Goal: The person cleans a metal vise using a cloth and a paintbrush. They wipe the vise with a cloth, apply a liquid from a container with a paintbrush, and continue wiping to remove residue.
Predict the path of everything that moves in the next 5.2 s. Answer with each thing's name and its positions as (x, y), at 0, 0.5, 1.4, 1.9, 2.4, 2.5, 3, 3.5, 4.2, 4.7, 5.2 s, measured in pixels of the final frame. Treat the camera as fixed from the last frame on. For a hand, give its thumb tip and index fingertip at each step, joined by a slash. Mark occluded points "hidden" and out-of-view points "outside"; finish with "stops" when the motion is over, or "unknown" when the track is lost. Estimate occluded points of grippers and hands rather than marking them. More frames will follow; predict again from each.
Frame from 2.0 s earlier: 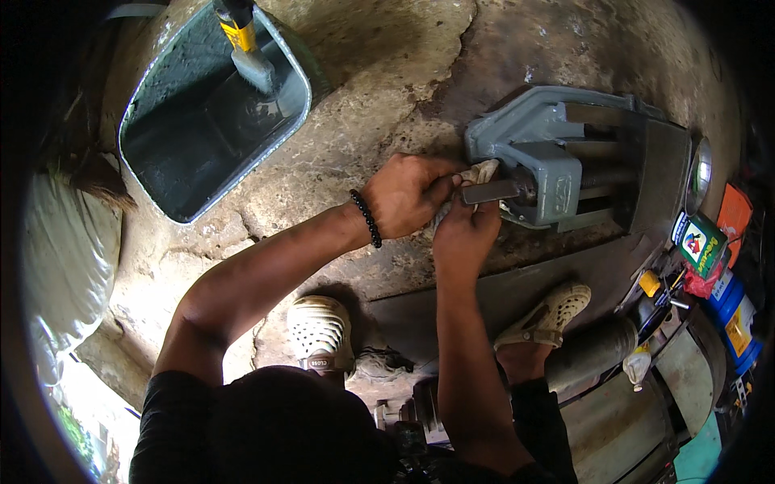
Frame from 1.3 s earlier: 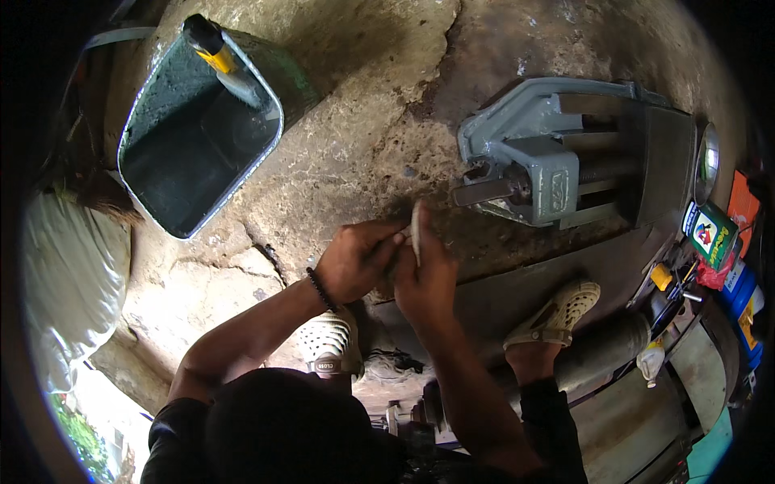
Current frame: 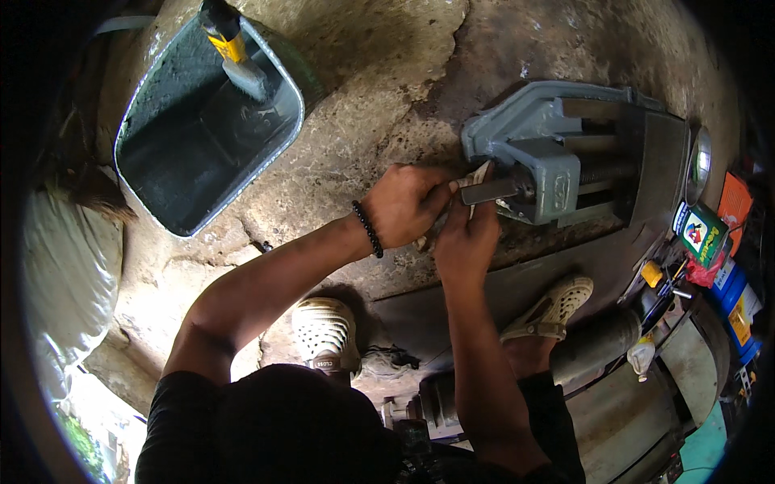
stained off-white cloth: (470, 179) (432, 196) (385, 275) (391, 262) (406, 274) (390, 283) (381, 259) (390, 242) (389, 225) (403, 229) (392, 239)
left hand: (449, 190)/(449, 185) (414, 204)/(418, 197) (405, 232)/(412, 213) (385, 214)/(389, 223) (407, 259)/(415, 252) (404, 252)/(416, 243) (406, 249)/(406, 227) (433, 196)/(429, 188) (421, 196)/(417, 182) (429, 191)/(428, 183) (444, 191)/(455, 176)
right hand: (462, 188)/(483, 165) (425, 206)/(438, 172) (404, 257)/(408, 213) (423, 252)/(412, 246) (422, 245)/(420, 234) (399, 245)/(397, 239) (384, 232)/(381, 224) (415, 213)/(375, 185) (397, 218)/(370, 195) (415, 220)/(382, 196) (407, 210)/(383, 193)

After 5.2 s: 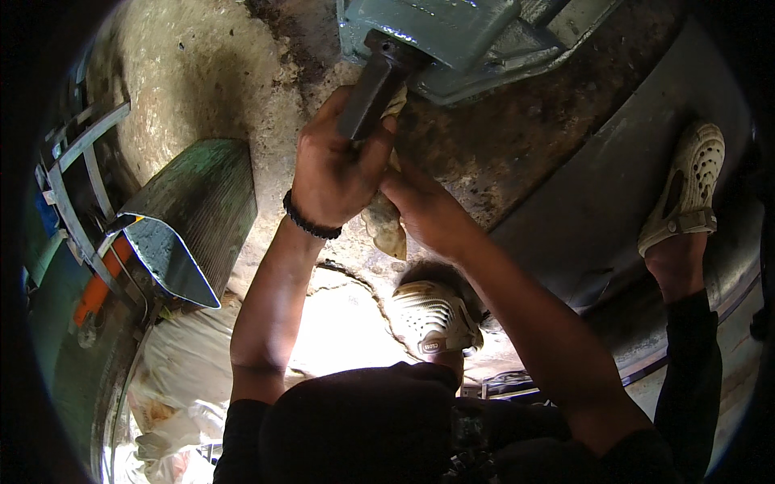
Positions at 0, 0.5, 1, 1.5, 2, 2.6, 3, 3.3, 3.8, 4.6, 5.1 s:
stained off-white cloth: (383, 208) (379, 195) (390, 200) (387, 207) (386, 232) (389, 212) (387, 243) (391, 220) (391, 226) (384, 223) (382, 228)
left hand: (390, 125)/(388, 100) (397, 107)/(396, 89) (413, 101)/(404, 78) (408, 119)/(418, 85) (397, 149)/(405, 102) (405, 125)/(418, 80) (399, 155)/(407, 108) (416, 124)/(427, 80) (404, 127)/(423, 76) stops
right hand: (374, 171)/(371, 163) (373, 184)/(364, 168) (384, 181)/(372, 171) (385, 179)/(373, 179) (384, 207)/(373, 193) (387, 183)/(375, 179) (385, 212)/(380, 198) (391, 187)/(382, 183) (386, 198)/(382, 197) (381, 196)/(377, 184) (380, 193)/(376, 197)

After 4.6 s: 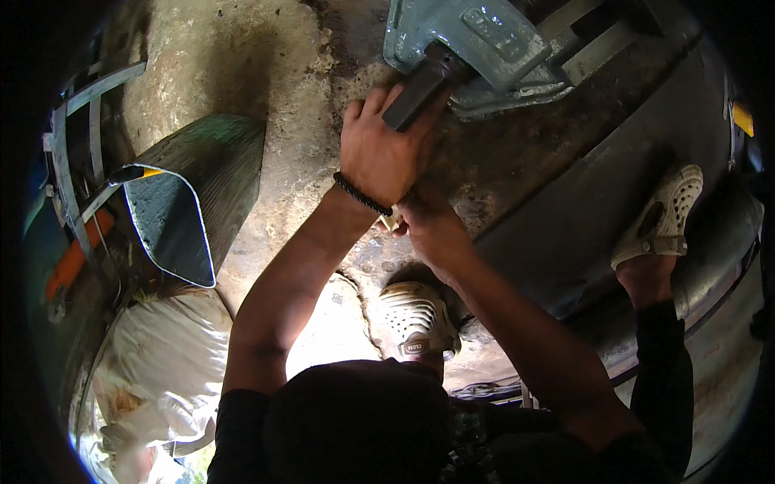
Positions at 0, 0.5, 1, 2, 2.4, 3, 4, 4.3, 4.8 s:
stained off-white cloth: (390, 220) (387, 225) (386, 220) (404, 310) (552, 433) (626, 376) (624, 273) (518, 230) (370, 179)
left hand: (416, 132)/(449, 89) (417, 131)/(444, 87) (417, 137)/(440, 90) (356, 354)/(313, 328) (503, 448)/(503, 432) (618, 392)/(588, 377) (633, 262)/(614, 232) (477, 192)/(463, 183) (426, 120)/(423, 80)
right hand: (390, 195)/(384, 184) (389, 192)/(382, 197) (387, 195)/(379, 199) (402, 320)/(400, 285) (584, 420)/(559, 399) (676, 356)/(654, 350) (619, 239)/(608, 234) (650, 223)/(628, 217) (713, 219)/(703, 205)

